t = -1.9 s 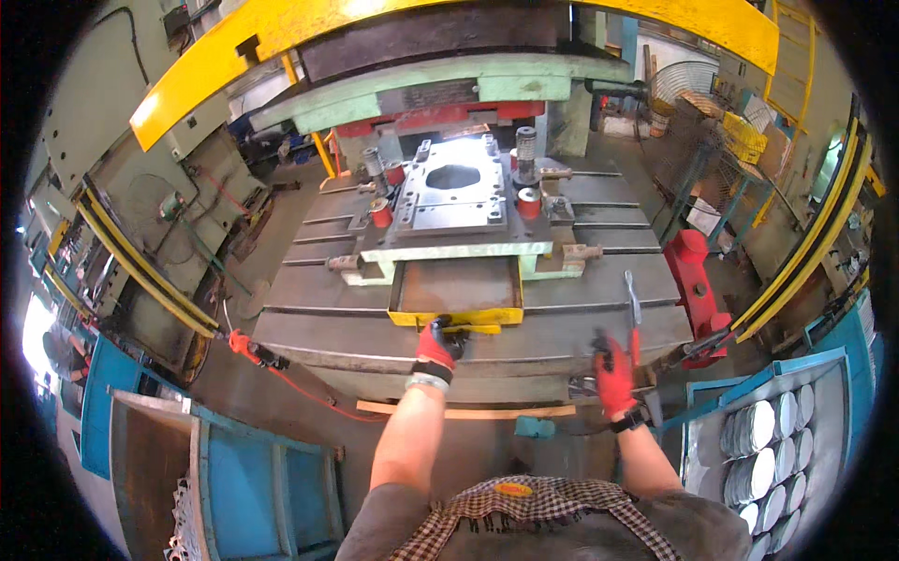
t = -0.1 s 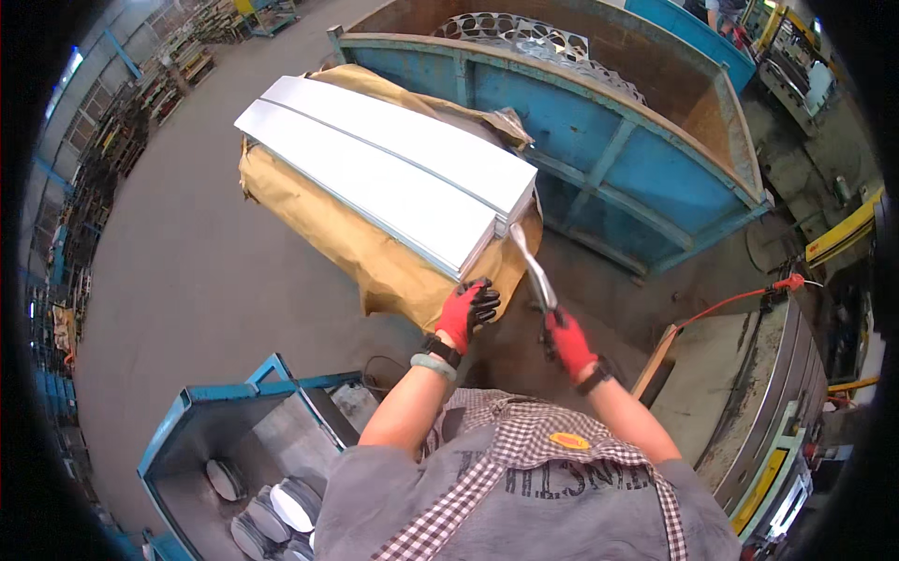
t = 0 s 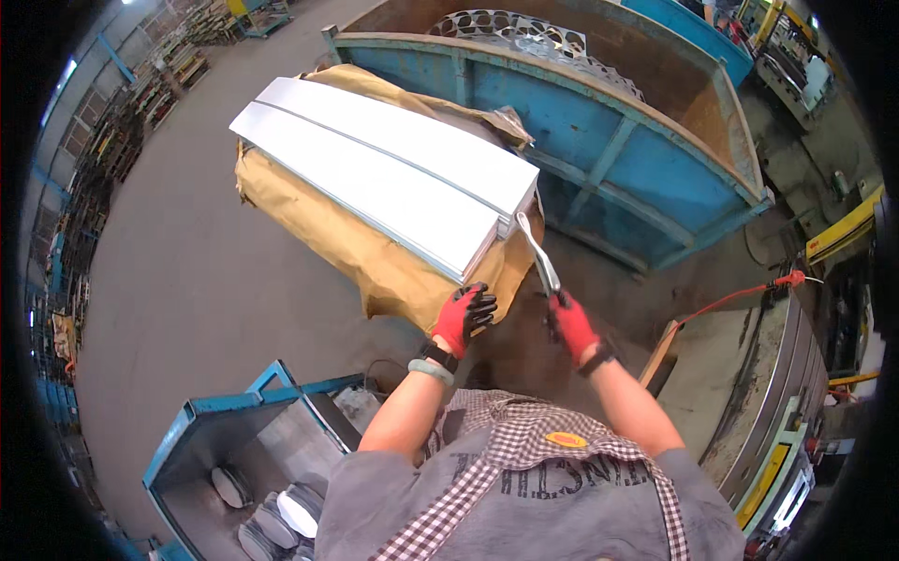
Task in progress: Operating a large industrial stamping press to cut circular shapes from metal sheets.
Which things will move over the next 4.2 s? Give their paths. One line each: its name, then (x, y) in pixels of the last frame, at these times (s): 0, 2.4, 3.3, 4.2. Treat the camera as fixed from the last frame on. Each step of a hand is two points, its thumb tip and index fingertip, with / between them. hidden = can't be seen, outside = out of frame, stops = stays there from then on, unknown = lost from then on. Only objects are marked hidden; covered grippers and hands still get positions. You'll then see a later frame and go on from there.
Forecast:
red-handled metal lifting tool: (542, 259) (505, 195) hidden hidden
long metal sheet strip: (407, 143) (676, 333) (771, 475) (779, 479)
left hand: (478, 287)/(487, 289) (411, 234)/(400, 213) unknown
right hand: (551, 300)/(545, 300) (723, 409)/(722, 384) (737, 488)/(742, 475) (743, 480)/(739, 461)

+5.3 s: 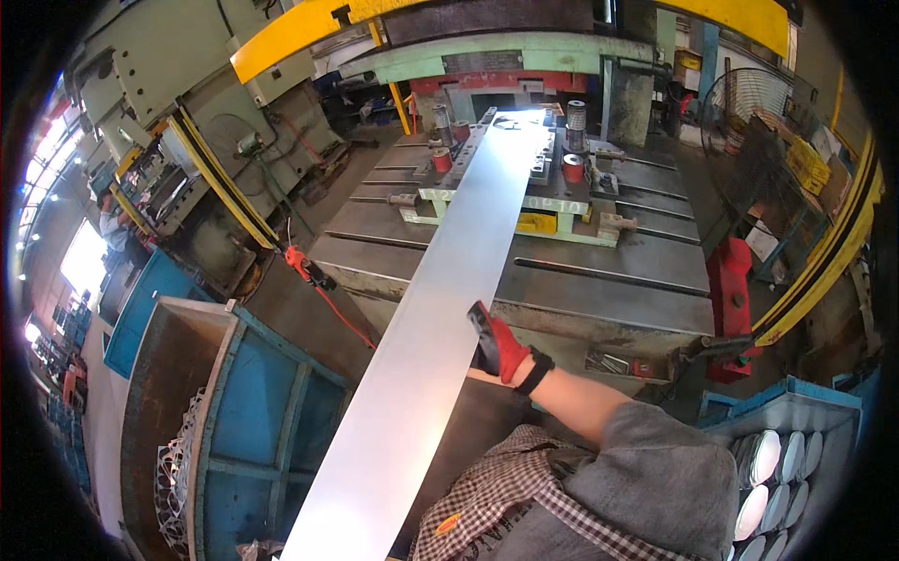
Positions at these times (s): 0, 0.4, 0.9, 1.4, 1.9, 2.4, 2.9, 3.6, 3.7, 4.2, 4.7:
long metal sheet strip: (438, 309) (438, 301) (447, 289) (444, 299) (452, 285) (462, 265) (457, 274) (465, 258) (473, 249) (468, 251) (480, 228)
right hand: (474, 307)/(454, 319) (484, 284)/(462, 291) (485, 286)/(466, 289) (488, 303)/(462, 300) (470, 326)/(461, 327) (508, 282)/(486, 286) (587, 296)/(591, 277) stops

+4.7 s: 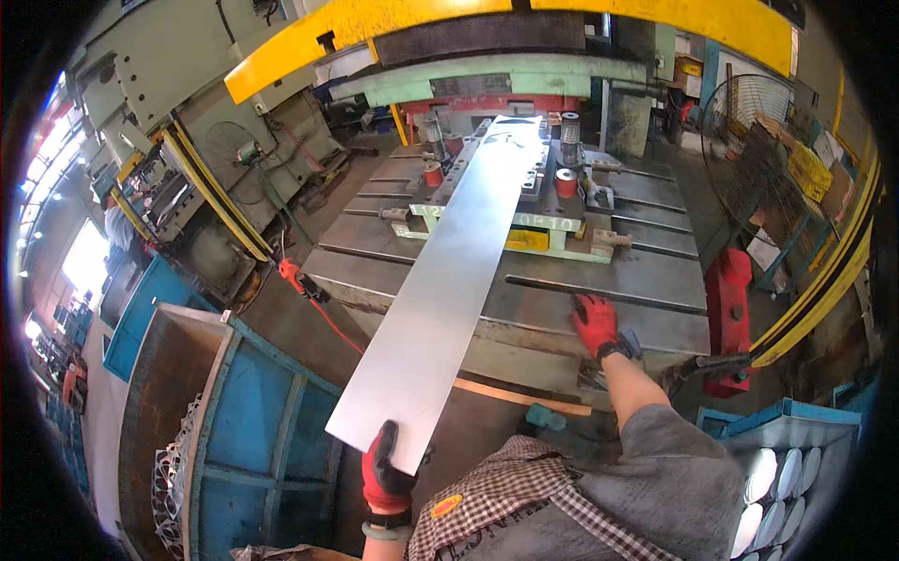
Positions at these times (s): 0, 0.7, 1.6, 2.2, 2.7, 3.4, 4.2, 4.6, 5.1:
long metal sheet strip: (464, 250) (471, 227) (473, 233) (486, 203) (486, 198) (478, 215) (491, 177) (493, 177) (488, 184)
left hand: (407, 438)/(410, 429) (391, 384)/(406, 377) (383, 397)/(388, 412) (410, 395)/(419, 396) (429, 344)/(438, 338) (430, 351)/(442, 347) (455, 280)/(465, 278) stops

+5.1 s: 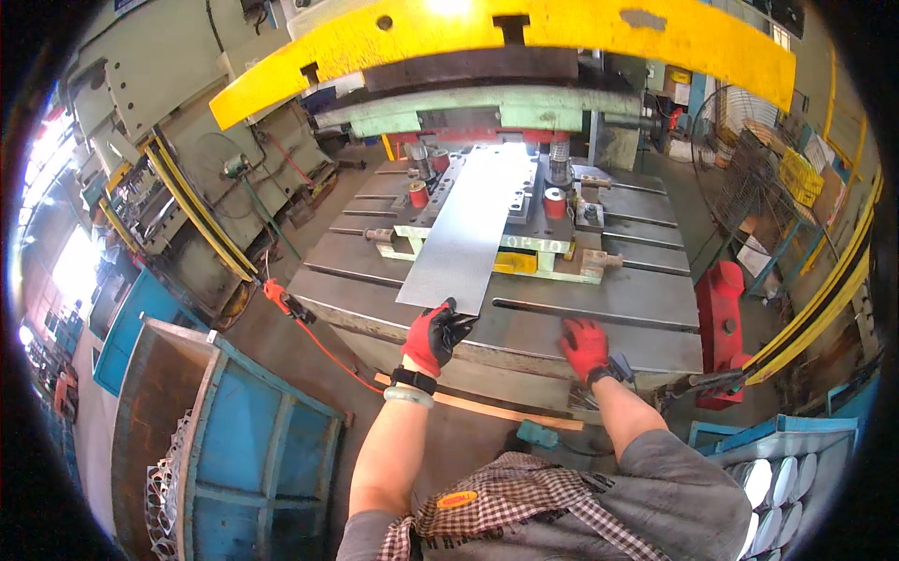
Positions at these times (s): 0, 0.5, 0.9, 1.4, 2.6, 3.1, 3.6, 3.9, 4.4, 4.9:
long metal sheet strip: (476, 206) (470, 226) (482, 188) (488, 179) (441, 229) (224, 417) (272, 463) (338, 509) (429, 346) (429, 336)
left hand: (444, 304)/(452, 305) (443, 311)/(451, 307) (453, 272)/(465, 274) (463, 250)/(479, 254) (357, 350)/(354, 344) unknown
right hand: (566, 340)/(570, 322) (565, 340)/(569, 321) (563, 342)/(568, 323) (564, 344)/(569, 324) (566, 342)/(571, 323) (577, 323)/(579, 312) (350, 485)/(306, 465) (333, 487)/(323, 472) (472, 268)/(452, 284) (543, 290)/(549, 278)

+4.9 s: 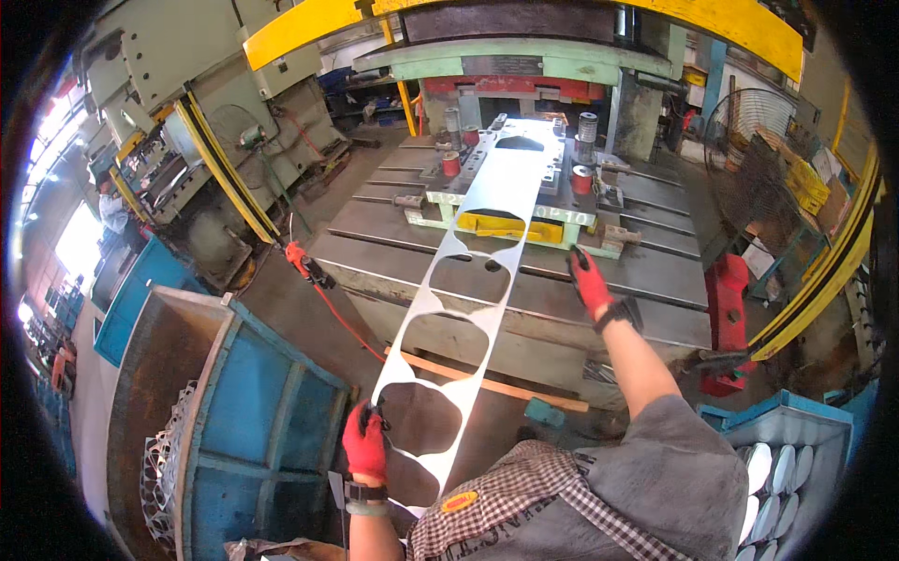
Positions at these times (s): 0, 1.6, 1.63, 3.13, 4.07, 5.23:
long metal sheet strip: (464, 295) (469, 298) (474, 295) (483, 256) (466, 283) hidden
left hand: (376, 417)/(369, 402) (407, 369)/(402, 349) (410, 371)/(404, 349) (430, 304)/(428, 289) (417, 302)/(411, 277) outside
right hand: (570, 261)/(574, 250) (606, 312)/(609, 295) (607, 312)/(610, 295) (604, 317)/(607, 298) (597, 293)/(594, 285) unknown

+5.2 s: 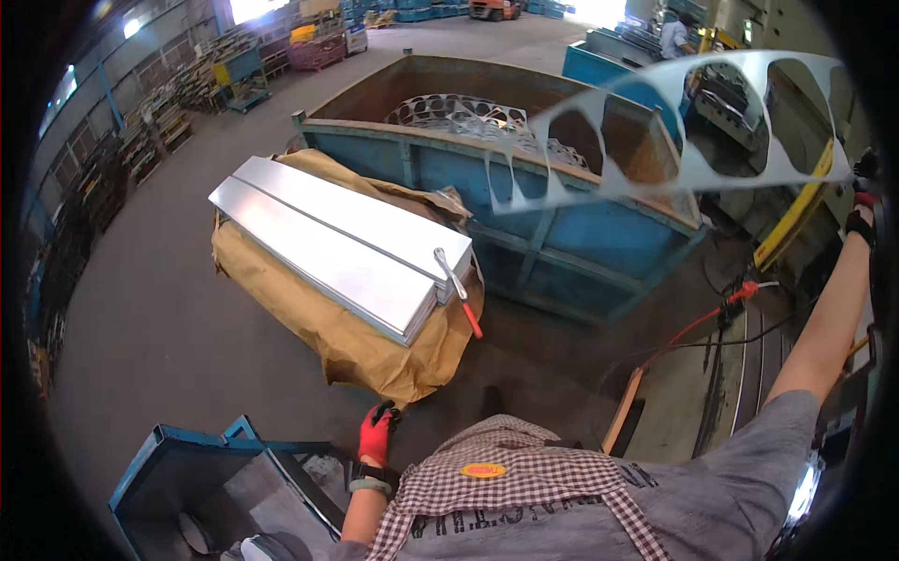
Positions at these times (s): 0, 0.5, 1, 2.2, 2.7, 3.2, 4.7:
red-handled metal lifting tool: (459, 292) (459, 292) (463, 267) (473, 275) hidden hidden hidden
long metal sheet strip: (354, 210) (354, 210) (354, 210) (362, 215) (448, 283) (570, 370) (719, 435)
left hand: (388, 412)/(390, 405) (399, 385)/(399, 378) (430, 360)/(429, 356) (415, 216)/(417, 213) (588, 361)/(623, 377) (360, 284)/(382, 278) (637, 405)/(636, 411)

